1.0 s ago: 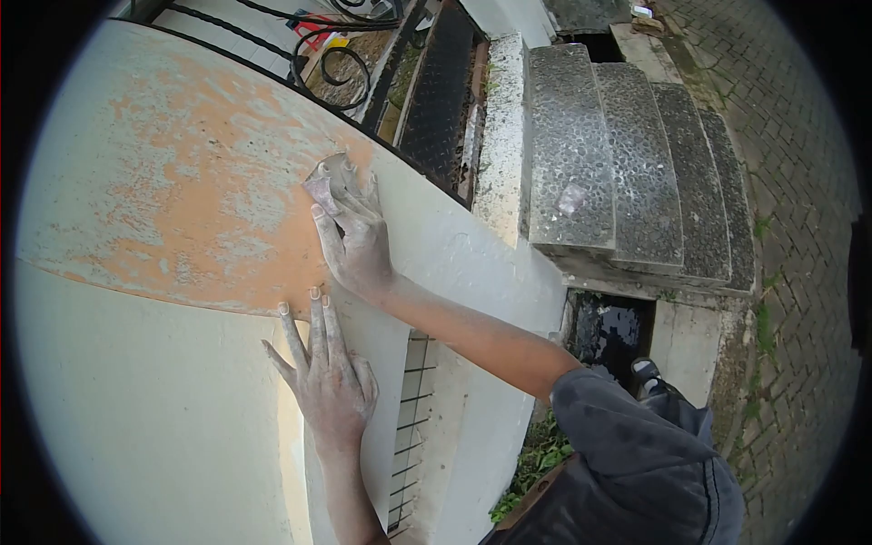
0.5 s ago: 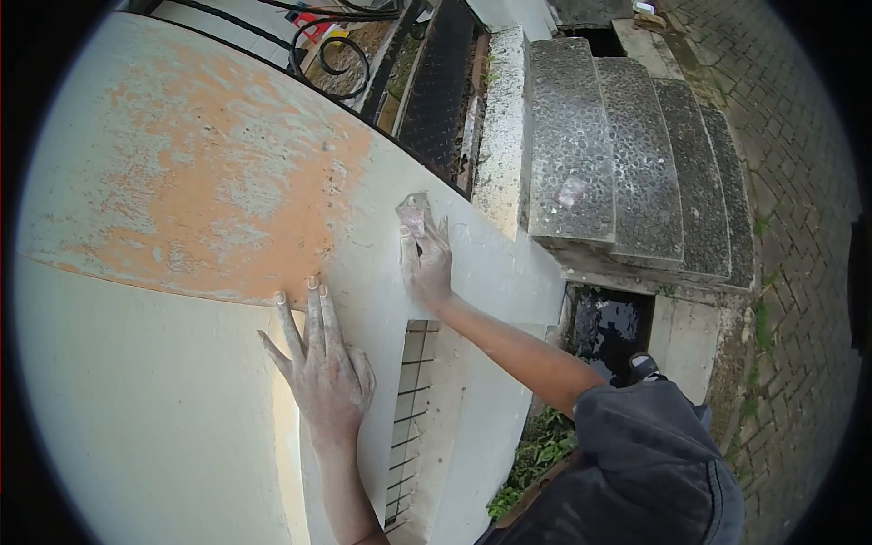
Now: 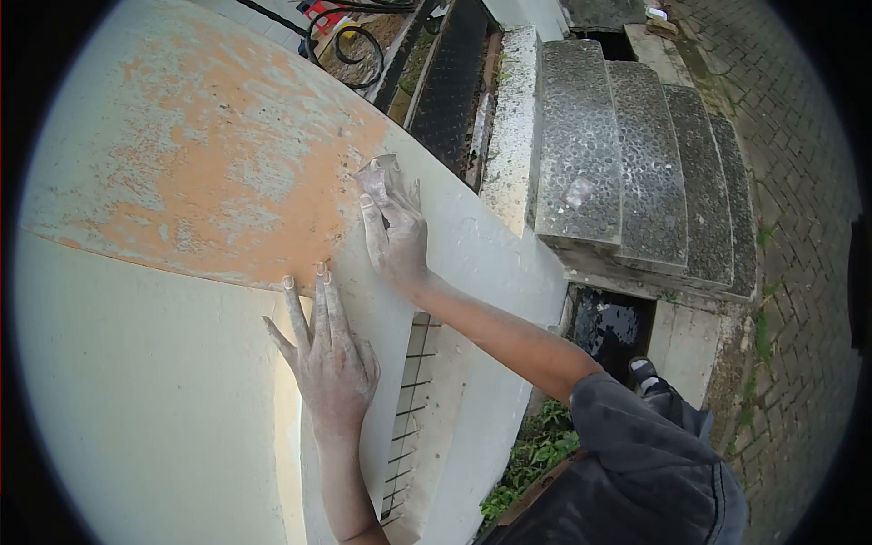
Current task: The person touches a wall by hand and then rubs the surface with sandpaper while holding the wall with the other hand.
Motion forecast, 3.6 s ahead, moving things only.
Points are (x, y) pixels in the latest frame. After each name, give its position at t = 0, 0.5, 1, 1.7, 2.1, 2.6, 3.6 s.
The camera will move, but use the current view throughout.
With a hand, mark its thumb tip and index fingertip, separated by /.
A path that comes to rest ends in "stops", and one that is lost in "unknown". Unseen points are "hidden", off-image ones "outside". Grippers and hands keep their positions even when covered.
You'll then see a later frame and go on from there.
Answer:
folded piece of sandpaper: (379, 180) (395, 226) (388, 245) (386, 275) (368, 288) (342, 307) (330, 259)
left hand: (344, 347)/(326, 278) (334, 343)/(318, 277) (326, 350)/(299, 276) (325, 355)/(290, 274) (334, 353)/(284, 279) (333, 346)/(298, 278) (333, 353)/(286, 281)
right hand: (368, 205)/(361, 180) (383, 249)/(373, 226) (371, 271)/(362, 247) (383, 297)/(369, 291) (375, 313)/(368, 311) (350, 303)/(332, 294) (348, 273)/(324, 257)

